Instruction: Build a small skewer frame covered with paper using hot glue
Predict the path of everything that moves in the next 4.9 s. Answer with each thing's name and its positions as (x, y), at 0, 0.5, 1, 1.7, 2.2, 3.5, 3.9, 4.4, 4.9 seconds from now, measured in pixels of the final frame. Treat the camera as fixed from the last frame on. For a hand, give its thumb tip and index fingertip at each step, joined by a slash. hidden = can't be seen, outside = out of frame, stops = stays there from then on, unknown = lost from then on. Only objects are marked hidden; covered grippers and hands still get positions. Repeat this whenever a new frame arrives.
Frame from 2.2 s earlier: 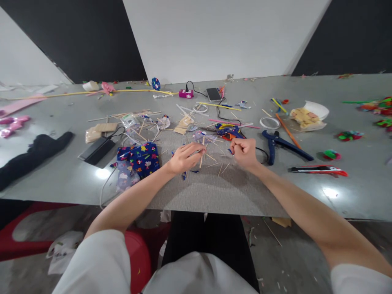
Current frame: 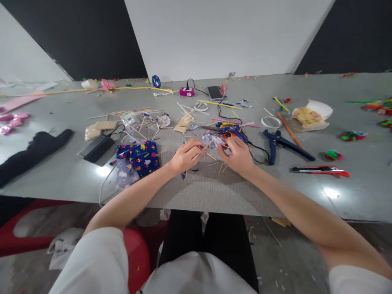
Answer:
skewer frame with blue patterned paper canopy: (211, 142) (213, 144) (212, 147) (211, 148) (209, 146) (210, 147) (209, 146) (210, 146) (203, 139)
left hand: (204, 153)/(201, 156) (212, 158)/(213, 152) (209, 150)/(214, 154) (215, 154)/(213, 155) (213, 153)/(212, 154) (213, 153)/(214, 153) (214, 153)/(215, 152) (214, 156)/(214, 154) (207, 145)/(205, 145)
right hand: (219, 146)/(222, 150) (221, 145)/(225, 148) (221, 146)/(223, 149) (220, 147)/(221, 148) (220, 147)/(220, 145) (220, 146)/(221, 147) (218, 147)/(219, 148) (218, 149)/(218, 148) (216, 150)/(216, 144)

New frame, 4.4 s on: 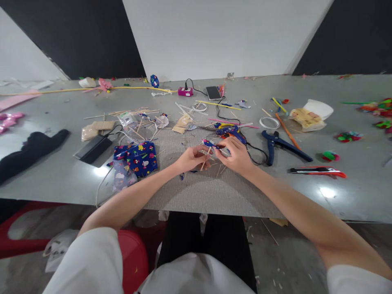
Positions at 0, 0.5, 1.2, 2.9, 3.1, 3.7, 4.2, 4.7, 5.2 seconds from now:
skewer frame with blue patterned paper canopy: (209, 147) (201, 140) (195, 137) (189, 136) (189, 135) (192, 136) (196, 140) stops
dark blue cutting pliers: (277, 142) (277, 142) (277, 142) (290, 130) (267, 122) (227, 141) (224, 146) stops
left hand: (213, 157)/(212, 155) (205, 146)/(204, 145) (200, 141)/(198, 142) (196, 138)/(198, 143) (195, 138)/(197, 141) (198, 142)/(199, 141) (204, 148)/(204, 147) (204, 149)/(204, 150) (205, 150)/(203, 152)
right hand: (216, 150)/(216, 148) (215, 151)/(215, 145) (220, 144)/(220, 140) (289, 141)/(291, 147) (260, 131)/(261, 135) (226, 151)/(230, 138) (223, 156)/(234, 134) (223, 156)/(233, 137) (226, 156)/(235, 141)

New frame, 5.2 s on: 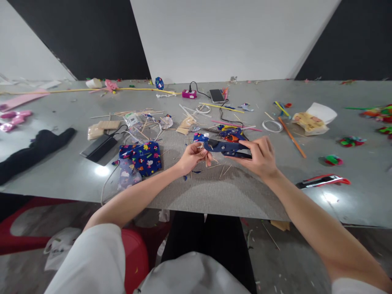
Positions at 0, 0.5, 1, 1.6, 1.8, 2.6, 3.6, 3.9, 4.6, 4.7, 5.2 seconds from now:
skewer frame with blue patterned paper canopy: (202, 141) (207, 147) stops
dark blue cutting pliers: (227, 149) (230, 145) (231, 143) (232, 140) (232, 139) (234, 139) (236, 139) (234, 139) stops
right hand: (229, 157)/(239, 143) (232, 155)/(242, 143) (232, 153)/(243, 144) (232, 150)/(243, 146) (231, 151)/(243, 145) (233, 149)/(243, 144) (233, 148)/(243, 134) (232, 149)/(242, 135) (231, 150)/(244, 141) stops

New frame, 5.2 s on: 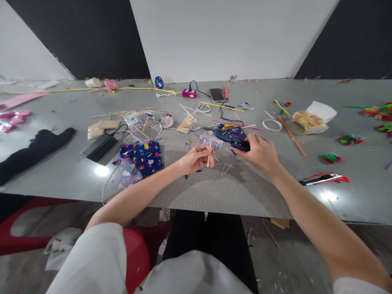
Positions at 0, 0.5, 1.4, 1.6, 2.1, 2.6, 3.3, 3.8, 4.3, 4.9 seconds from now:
skewer frame with blue patterned paper canopy: (211, 145) (211, 143) (211, 143) (211, 142) (211, 142) (217, 148) (217, 151) stops
dark blue cutting pliers: (233, 140) (235, 136) (244, 131) (241, 133) (235, 135) (234, 149) (237, 155) stops
left hand: (213, 149)/(213, 153) (214, 148)/(212, 152) (213, 149)/(212, 153) (213, 148)/(211, 153) (212, 148)/(212, 152) (214, 156)/(216, 160) (219, 159)/(218, 162) stops
right hand: (232, 149)/(244, 142) (235, 145)/(246, 143) (243, 138)/(249, 144) (239, 141)/(246, 147) (234, 142)/(240, 144) (224, 154)/(231, 145) (229, 151)/(231, 154) (227, 153)/(230, 156) stops

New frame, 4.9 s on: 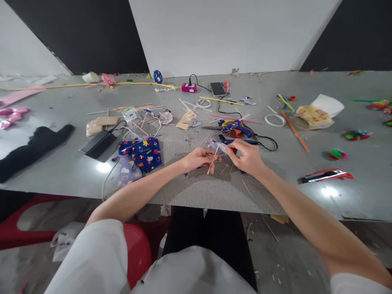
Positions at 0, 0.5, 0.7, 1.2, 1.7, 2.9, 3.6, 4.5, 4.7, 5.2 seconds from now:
right hand: (227, 149)/(229, 154) (227, 149)/(228, 154) (226, 149)/(227, 154) (226, 150)/(227, 154) (227, 148)/(227, 148) (227, 152)/(224, 147) (225, 149)/(222, 141) stops

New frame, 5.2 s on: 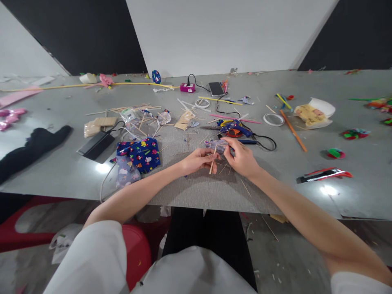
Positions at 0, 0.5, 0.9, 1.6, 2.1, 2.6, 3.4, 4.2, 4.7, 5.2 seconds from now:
skewer frame with blue patterned paper canopy: (216, 148) (216, 148) (216, 148) (215, 147) (215, 148) (216, 148) (215, 147) (215, 147) (210, 142) (199, 135)
dark blue cutting pliers: (235, 149) (235, 149) (235, 149) (235, 149) (235, 149) (235, 149) (235, 149) (235, 149) (235, 149) (224, 149)
left hand: (219, 156)/(218, 159) (220, 156)/(219, 160) (218, 156)/(218, 159) (218, 155)/(218, 159) (218, 155)/(217, 159) (218, 156)/(217, 159) (219, 156)/(217, 160) (219, 156)/(217, 160) (215, 147)/(214, 152) (204, 138)/(206, 141)
right hand: (226, 148)/(220, 139) (222, 148)/(220, 139) (223, 148)/(222, 139) (223, 148)/(221, 148) (224, 148)/(224, 147) (225, 147)/(223, 147) (224, 147)/(222, 144) (224, 147)/(222, 143) (234, 139)/(232, 134) (221, 168)/(224, 166)

